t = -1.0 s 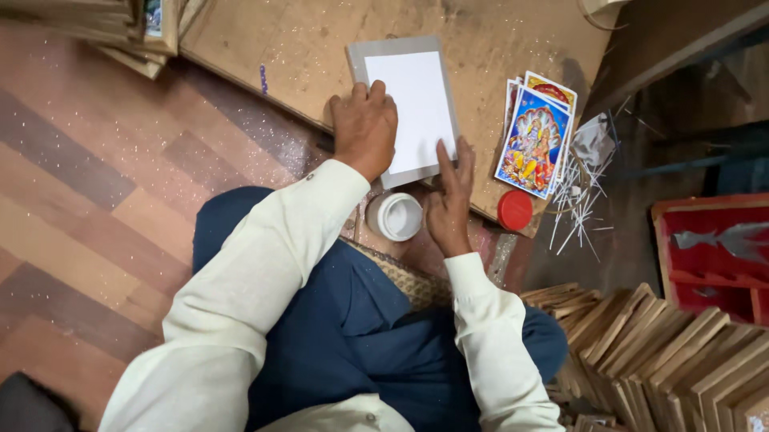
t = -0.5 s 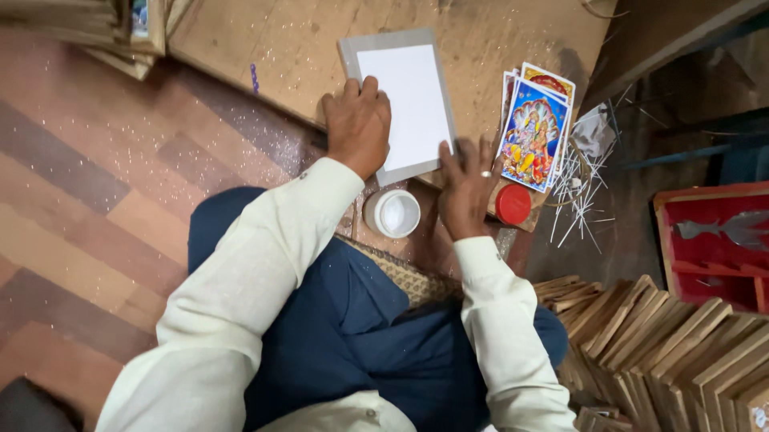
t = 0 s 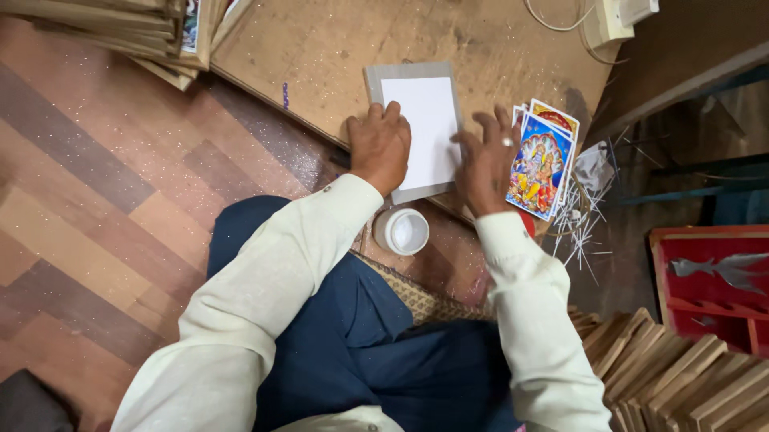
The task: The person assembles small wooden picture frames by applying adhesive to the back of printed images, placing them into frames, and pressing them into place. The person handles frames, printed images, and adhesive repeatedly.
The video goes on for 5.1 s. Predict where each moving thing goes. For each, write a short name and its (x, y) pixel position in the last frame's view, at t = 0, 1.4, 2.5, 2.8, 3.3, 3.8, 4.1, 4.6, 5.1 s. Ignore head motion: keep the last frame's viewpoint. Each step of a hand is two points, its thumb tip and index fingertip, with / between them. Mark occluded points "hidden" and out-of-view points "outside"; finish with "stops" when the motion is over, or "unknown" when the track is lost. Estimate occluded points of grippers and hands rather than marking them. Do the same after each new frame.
blue deity print with white back: (422, 132) (448, 140) (499, 136) (447, 121) (424, 132) (422, 135) stops
left hand: (394, 154)/(398, 135) (392, 182)/(384, 179) (402, 190)/(407, 185) (350, 93)/(350, 86) (404, 146)/(413, 128) (398, 157)/(407, 147) (401, 161)/(409, 149) (400, 162)/(410, 149) (402, 168)/(409, 151)
right hand: (461, 154)/(453, 145) (474, 186)/(479, 181) (509, 161)/(505, 163) (467, 164)/(466, 166) (441, 182)/(440, 181) (439, 186)/(437, 186) stops

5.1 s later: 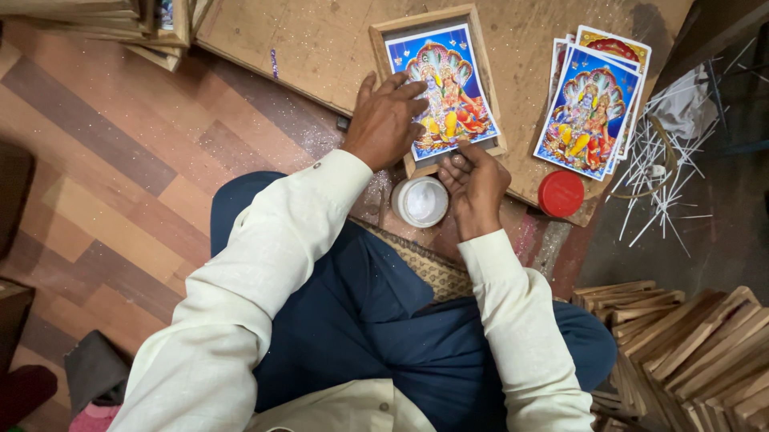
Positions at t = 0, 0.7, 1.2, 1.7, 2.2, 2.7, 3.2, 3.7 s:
left hand: (417, 128)/(425, 108) (425, 133)/(428, 95) (453, 107)/(459, 67) (477, 80)/(463, 23) (402, 81)/(398, 69) (403, 84)/(400, 76) (427, 117)/(400, 73) (483, 84)/(471, 28)
right hand: (466, 144)/(463, 148) (456, 144)/(499, 110) (436, 153)/(490, 98) (424, 154)/(488, 111) (422, 148)/(478, 109) (422, 135)/(485, 43) (465, 146)/(533, 63) (467, 159)/(527, 99)

